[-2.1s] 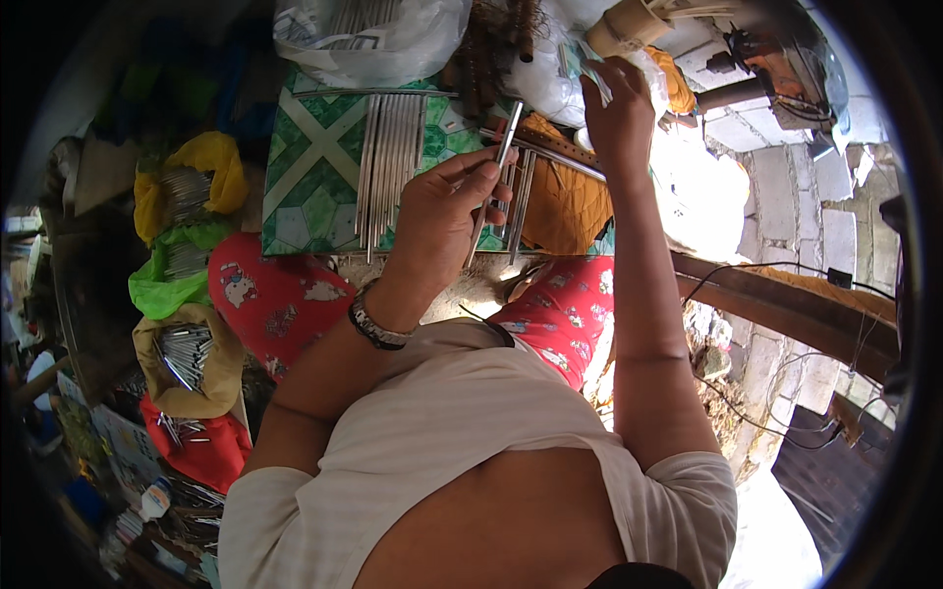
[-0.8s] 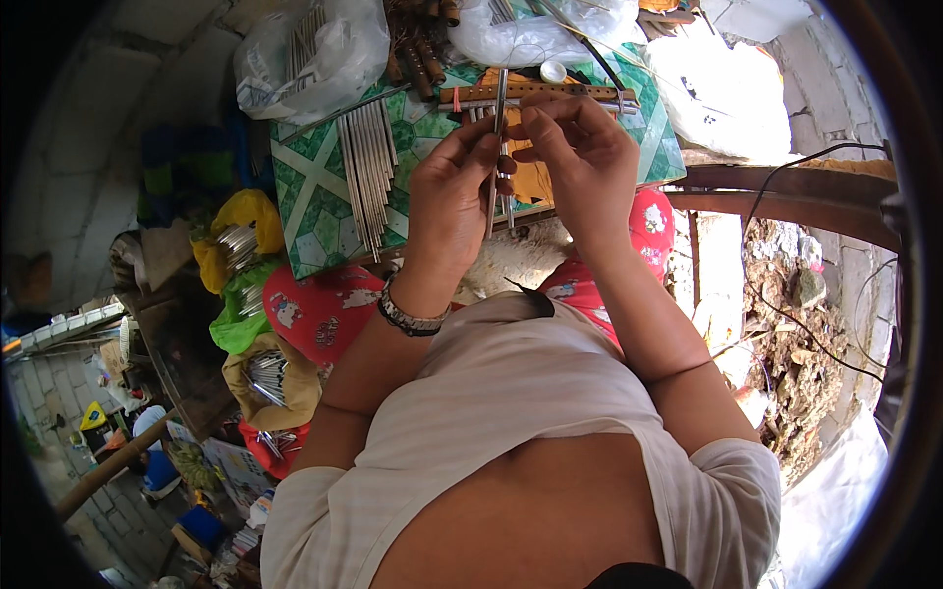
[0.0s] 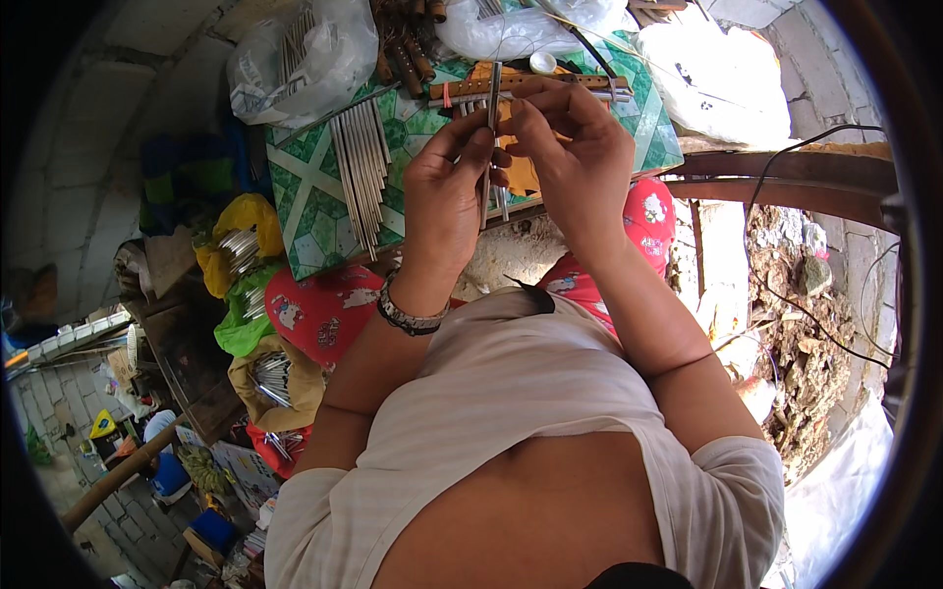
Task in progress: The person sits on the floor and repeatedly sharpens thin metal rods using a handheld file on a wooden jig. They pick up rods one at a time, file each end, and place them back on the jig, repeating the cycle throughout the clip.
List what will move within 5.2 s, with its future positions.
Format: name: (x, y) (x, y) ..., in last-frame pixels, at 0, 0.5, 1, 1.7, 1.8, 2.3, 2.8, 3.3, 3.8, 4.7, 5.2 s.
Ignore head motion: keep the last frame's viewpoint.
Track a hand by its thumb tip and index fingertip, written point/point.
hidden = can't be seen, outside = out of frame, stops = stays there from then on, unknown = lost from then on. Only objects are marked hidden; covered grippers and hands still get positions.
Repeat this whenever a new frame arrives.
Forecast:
silver metal tube: (491, 144) (490, 135) (486, 139) (523, 154) (523, 152) (503, 133) (518, 121) (515, 112) (510, 107) hidden hidden
left hand: (485, 133)/(493, 112) (487, 138)/(488, 108) (481, 158)/(488, 119) (516, 173)/(507, 167) (517, 172)/(509, 166) (505, 159)/(493, 158) (525, 158)/(513, 147) (524, 156)/(513, 122) (524, 158)/(510, 124) (523, 140)/(509, 93) (528, 145)/(509, 98)
right hand: (517, 108)/(519, 105) (508, 107)/(509, 112) (513, 122)/(499, 85) (604, 142)/(605, 146) (586, 159)/(588, 160) (516, 124)/(529, 117) (566, 123)/(575, 117) (528, 64)/(533, 54) (511, 61)/(516, 58) (516, 59)/(519, 56) (467, 58)/(461, 23)

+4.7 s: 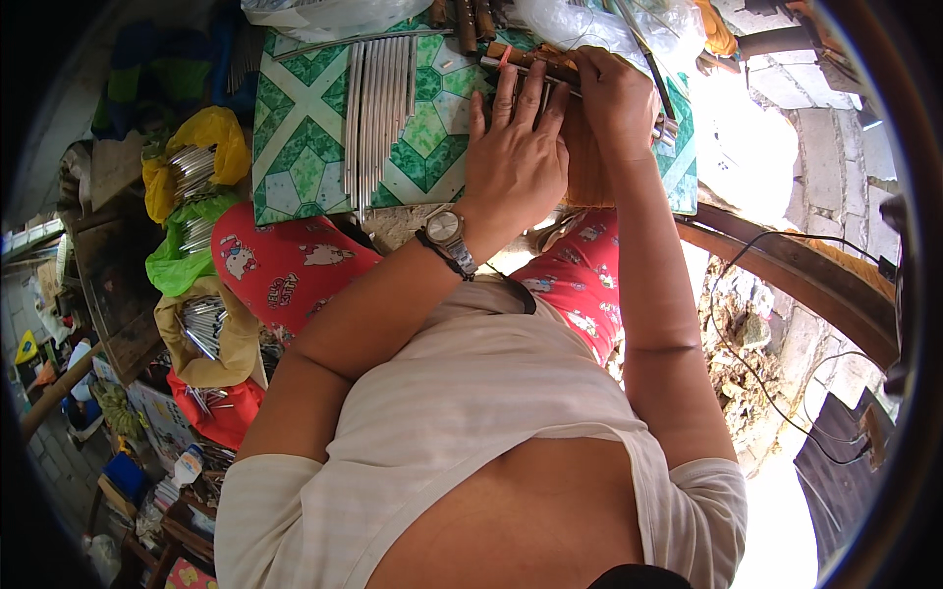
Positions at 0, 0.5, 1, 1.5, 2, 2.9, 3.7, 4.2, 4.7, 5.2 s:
long thin bamboo stick: hidden hidden hidden hidden hidden hidden hidden (707, 147) (630, 204) (663, 218)
right hand: (577, 55)/(577, 53) (584, 46)/(596, 10) (328, 544)/(295, 520) (341, 444)/(331, 413) (680, 78)/(676, 72) (678, 80)/(674, 77) (838, 160)/(840, 151) (684, 148)/(685, 143) (585, 113)/(582, 93) (592, 101)/(591, 94)

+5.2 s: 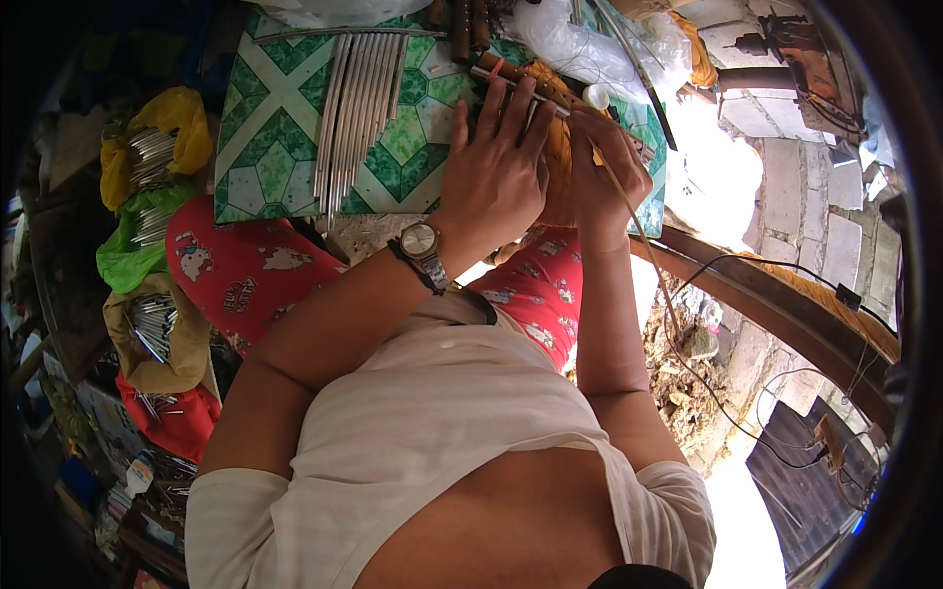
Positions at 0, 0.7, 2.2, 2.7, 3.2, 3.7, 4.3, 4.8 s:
long thin bamboo stick: (648, 250) (682, 107) (605, 45) stops
right hand: (576, 122)/(577, 116) (574, 91)/(575, 88) (583, 139)/(587, 140) (624, 95)/(622, 89) (607, 91)/(610, 89) (608, 86)/(614, 88) (602, 81)/(603, 81) (612, 91)/(617, 87)

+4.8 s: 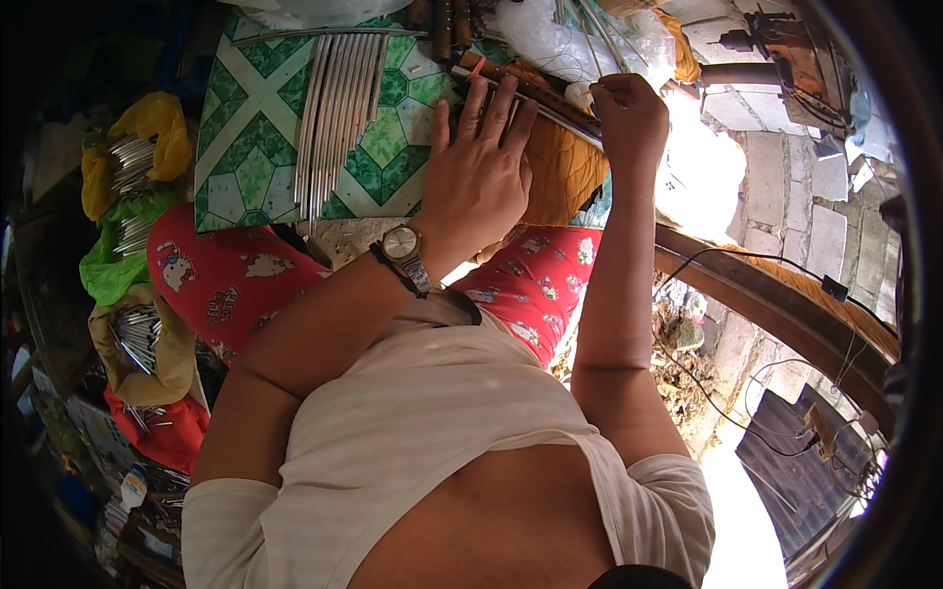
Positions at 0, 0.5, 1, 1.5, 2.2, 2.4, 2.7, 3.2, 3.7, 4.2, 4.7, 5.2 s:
right hand: (595, 88)/(600, 84) (591, 87)/(599, 85) (559, 83)/(569, 82) (556, 84)/(563, 85) (549, 86)/(560, 86) (542, 81)/(556, 80) (537, 82)/(551, 80) (540, 80)/(551, 77) (544, 82)/(555, 78) (545, 77)/(556, 72) (608, 84)/(612, 82) (609, 101)/(612, 87)

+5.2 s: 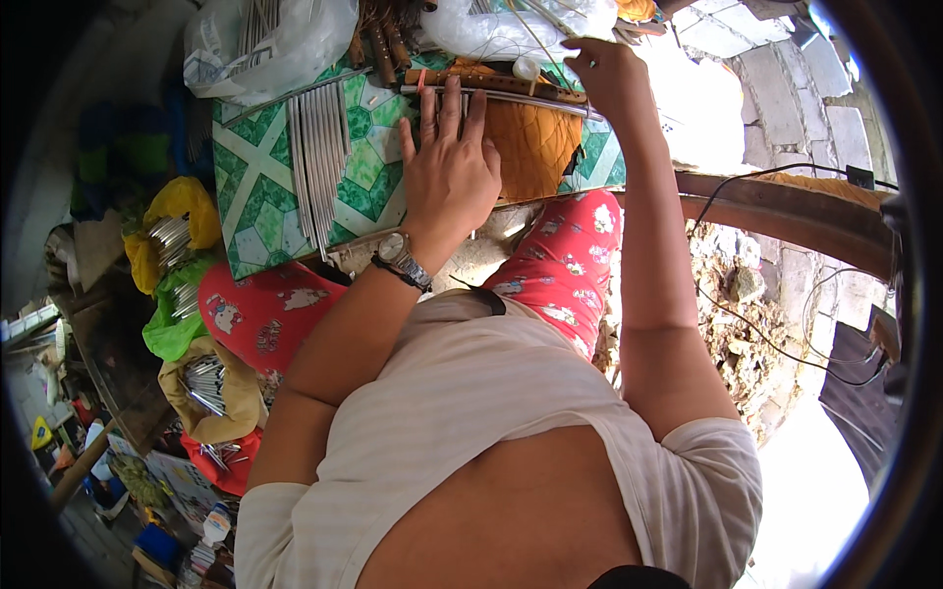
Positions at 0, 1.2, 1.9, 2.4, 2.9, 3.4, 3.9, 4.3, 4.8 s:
long flat metal file: (557, 22) (565, 36) (505, 76) (503, 77) (494, 79) (510, 42) (627, 6) (612, 38) (575, 44)
left hand: (485, 143)/(474, 93) (492, 144)/(485, 92) (505, 143)/(488, 94) (506, 142)/(489, 94) (509, 143)/(490, 94) (496, 145)/(486, 92) (486, 141)/(478, 91) (484, 120)/(470, 102) (482, 99)/(469, 103)
right hand: (566, 65)/(565, 51) (576, 65)/(580, 48) (515, 85)/(518, 75) (516, 84)/(518, 75) (510, 90)/(510, 72) (525, 60)/(526, 43) (641, 21)/(655, 11) (607, 43)/(619, 38) (570, 53)/(577, 44)

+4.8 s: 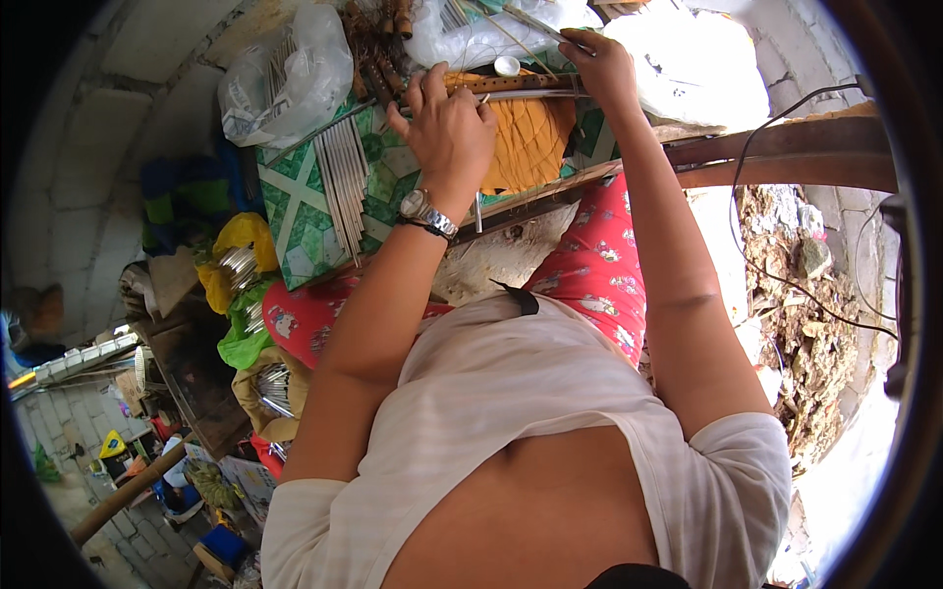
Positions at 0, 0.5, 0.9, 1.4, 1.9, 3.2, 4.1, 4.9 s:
silver metal tube: hidden hidden hidden hidden hidden hidden (259, 177) (418, 135)
left hand: (480, 105)/(471, 111) (413, 142)/(405, 143) (415, 147)/(406, 147) (411, 142)/(404, 133) (447, 186)/(443, 185) (327, 182)/(319, 179) (272, 196)/(270, 192) (414, 135)/(429, 106)
right hand: (557, 41)/(563, 31) (516, 84)/(481, 66) (505, 92)/(475, 78) (515, 213)/(528, 213) (508, 209)/(518, 210) (505, 205)/(500, 195) (527, 171)/(512, 163) (497, 108)/(482, 121)

